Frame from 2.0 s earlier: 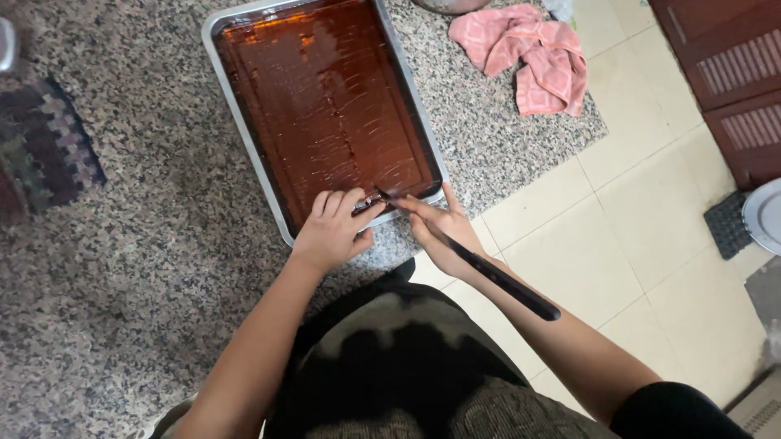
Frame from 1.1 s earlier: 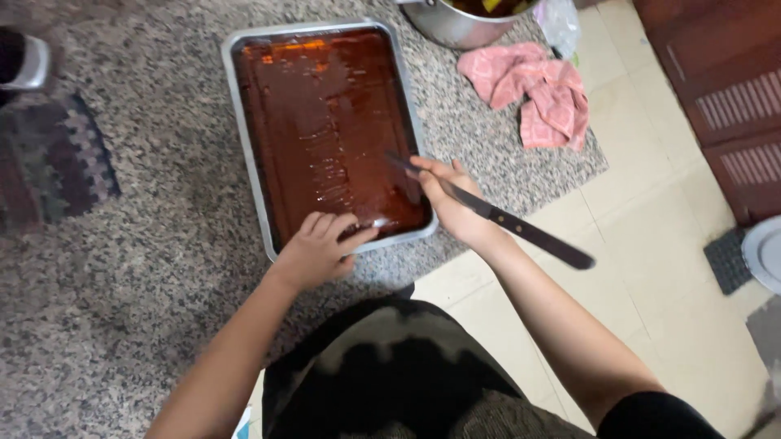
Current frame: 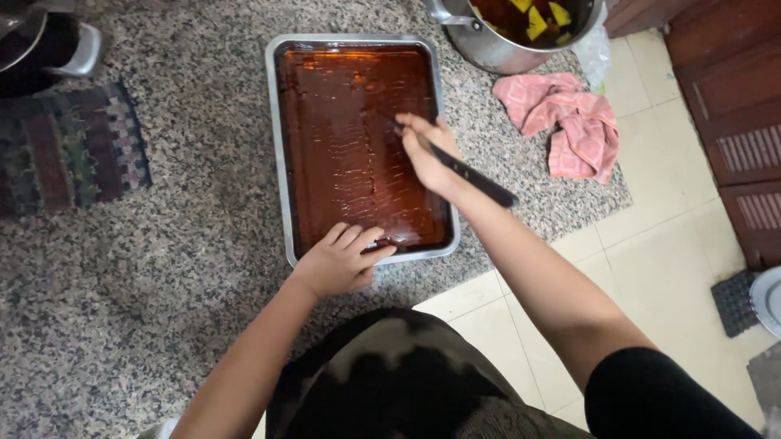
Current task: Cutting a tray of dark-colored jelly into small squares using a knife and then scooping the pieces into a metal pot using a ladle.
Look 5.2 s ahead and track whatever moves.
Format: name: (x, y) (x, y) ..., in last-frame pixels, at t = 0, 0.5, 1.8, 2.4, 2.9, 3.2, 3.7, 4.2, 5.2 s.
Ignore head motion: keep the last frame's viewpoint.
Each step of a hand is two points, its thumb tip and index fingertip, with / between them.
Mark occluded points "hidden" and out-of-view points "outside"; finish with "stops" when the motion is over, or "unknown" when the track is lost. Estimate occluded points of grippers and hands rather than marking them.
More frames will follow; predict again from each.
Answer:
long knife with black handle: (453, 163) (481, 287) (487, 314) (497, 199) (440, 94) (445, 119) (461, 207) (445, 208) (480, 295)
left hand: (372, 268)/(391, 249) (374, 263)/(394, 245) (377, 267)/(393, 249) (381, 271)/(400, 239) (383, 273)/(395, 233) (384, 274)/(396, 234) (386, 270)/(400, 232) (401, 262)/(410, 237) (397, 262)/(403, 234)
right hand: (409, 130)/(400, 118) (429, 248)/(417, 231) (429, 270)/(417, 252) (439, 157)/(428, 142) (401, 66)/(395, 51) (405, 90)/(399, 78) (421, 173)/(413, 159) (412, 170)/(407, 154) (437, 250)/(426, 231)

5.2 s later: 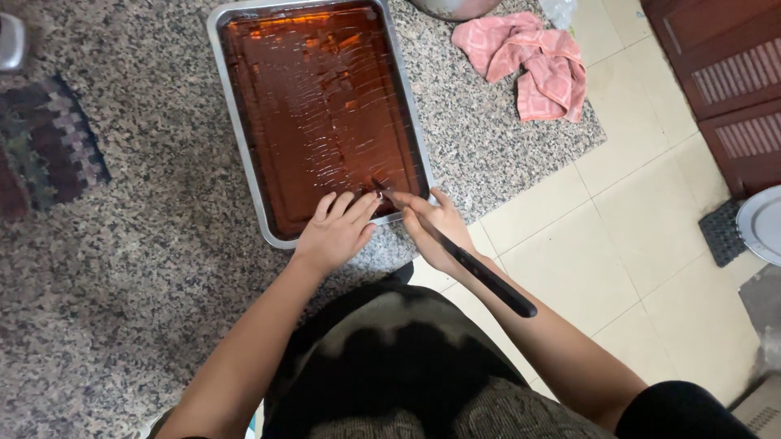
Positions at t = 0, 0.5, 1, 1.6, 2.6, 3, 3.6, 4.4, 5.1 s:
long knife with black handle: (455, 250) (466, 265) (479, 223) (407, 129) (455, 239) (478, 140) (401, 65) (445, 208) (464, 258)
left hand: (372, 228)/(374, 199) (373, 228)/(374, 199) (369, 232)/(383, 210) (368, 233)/(377, 213) (369, 234)/(376, 213) (369, 235)/(378, 212) (363, 237)/(376, 213) (368, 235)/(377, 211) (373, 233)/(388, 212)
right hand: (407, 209)/(395, 192) (410, 226)/(400, 213) (418, 181)/(407, 168) (367, 99)/(360, 85) (396, 206)/(386, 194) (401, 89)/(392, 74) (359, 29)/(354, 12) (403, 169)/(395, 154) (416, 219)/(403, 200)

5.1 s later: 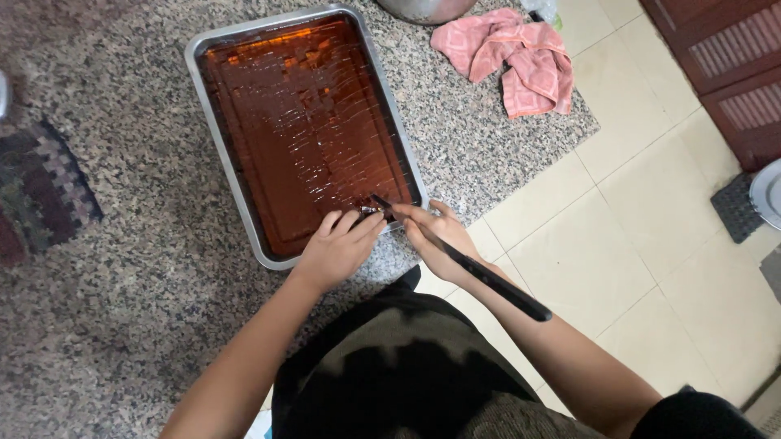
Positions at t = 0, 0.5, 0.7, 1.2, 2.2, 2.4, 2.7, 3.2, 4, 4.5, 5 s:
long knife with black handle: (461, 260) (476, 257) (486, 218) (413, 81) (435, 176) (456, 218) (478, 255) (492, 195) (403, 78) (446, 172) (489, 268)
right hand: (409, 224)/(395, 206) (413, 232)/(398, 217) (418, 209)/(400, 203) (365, 47)/(354, 32) (390, 146)/(379, 134) (406, 188)/(395, 174) (418, 226)/(404, 212) (422, 157)/(409, 149) (359, 48)/(349, 31) (396, 140)/(386, 126) (430, 233)/(416, 213)

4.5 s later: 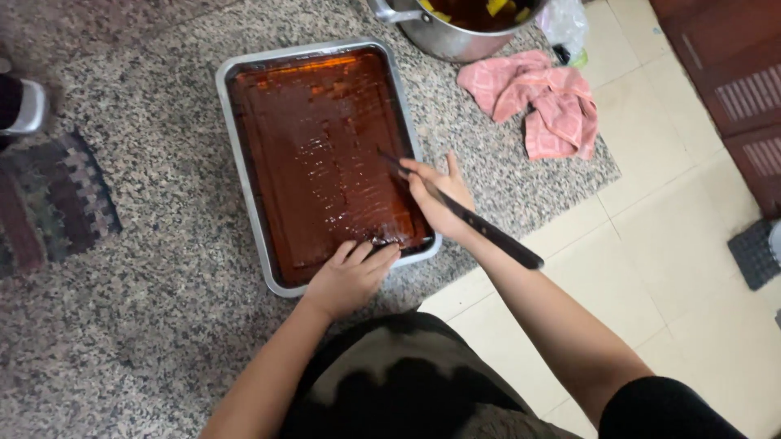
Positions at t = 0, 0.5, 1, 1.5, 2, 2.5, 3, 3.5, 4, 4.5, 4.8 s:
long knife with black handle: (461, 212) (499, 314) (513, 260) (449, 138) (432, 118) (463, 229) (486, 330) (503, 306) (567, 315) (534, 315) (524, 297)
left hand: (380, 276)/(394, 254) (385, 276)/(398, 252) (396, 276)/(407, 253) (390, 278)/(403, 255) (393, 277)/(403, 252) (392, 273)/(402, 249) (389, 273)/(399, 249) (383, 276)/(395, 252) (355, 269)/(387, 242) (376, 256)/(400, 235) (361, 279)/(383, 263)
right hand: (413, 178)/(404, 162) (442, 273)/(429, 251) (448, 221)/(437, 202) (407, 95)/(402, 75) (391, 84)/(384, 69) (415, 184)/(406, 165) (441, 281)/(430, 254) (445, 272)/(432, 252) (493, 267)/(479, 252) (467, 260)/(457, 239) (465, 237)/(457, 216)

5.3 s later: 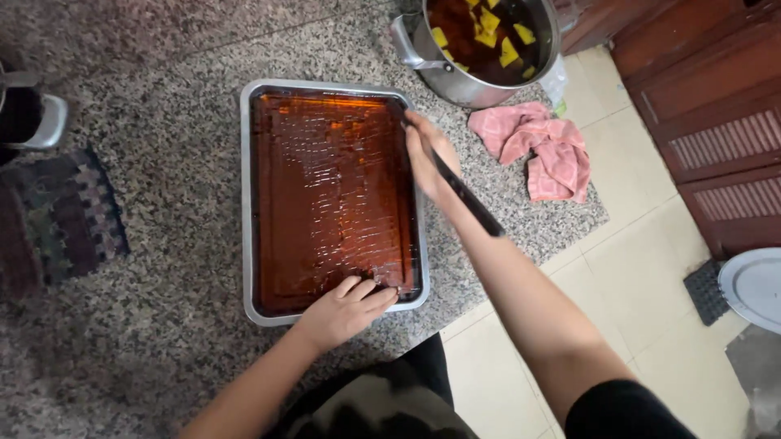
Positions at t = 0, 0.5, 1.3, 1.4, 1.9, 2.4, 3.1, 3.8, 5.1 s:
long knife with black handle: (449, 177) (448, 176) (482, 336) (487, 351) (510, 336) (464, 160) (453, 188) (477, 326) (451, 163)
left hand: (373, 315)/(391, 295) (374, 312)/(392, 292) (370, 306)/(394, 292) (369, 306)/(395, 292) (372, 307)/(395, 291) (370, 307)/(398, 291) (369, 309)/(395, 294) (370, 309)/(400, 292) (390, 314)/(403, 292)
right hand: (413, 128)/(409, 111) (413, 143)/(407, 126) (432, 288)/(421, 271) (436, 300)/(424, 280) (441, 305)/(425, 290) (423, 120)/(416, 104) (416, 156)/(409, 142) (435, 280)/(427, 260) (422, 121)/(419, 106)

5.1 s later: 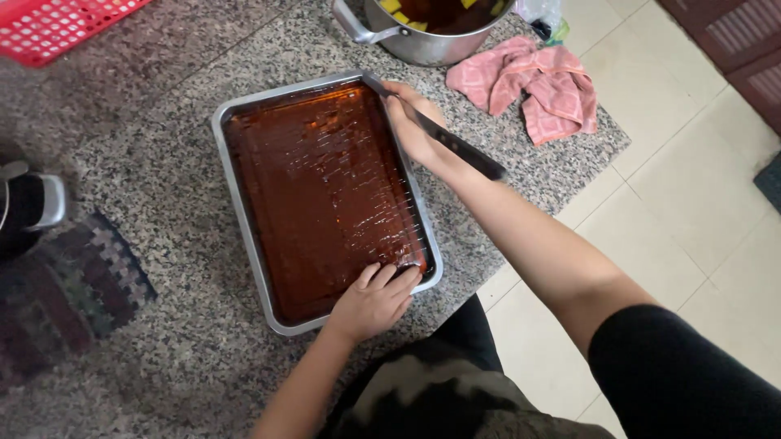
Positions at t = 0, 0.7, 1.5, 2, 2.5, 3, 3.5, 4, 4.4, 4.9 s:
long knife with black handle: (436, 132) (461, 191) (516, 346) (488, 181) (428, 142) (488, 277) (520, 347) (485, 239) (478, 254) (523, 328)
right hand: (393, 98)/(387, 83) (408, 157)/(399, 146) (455, 301)/(441, 280) (425, 149)/(415, 136) (387, 117)/(380, 106) (433, 235)/(424, 219) (461, 301)/(446, 284) (432, 197)/(423, 177) (426, 210)/(415, 196) (459, 290)/(440, 272)

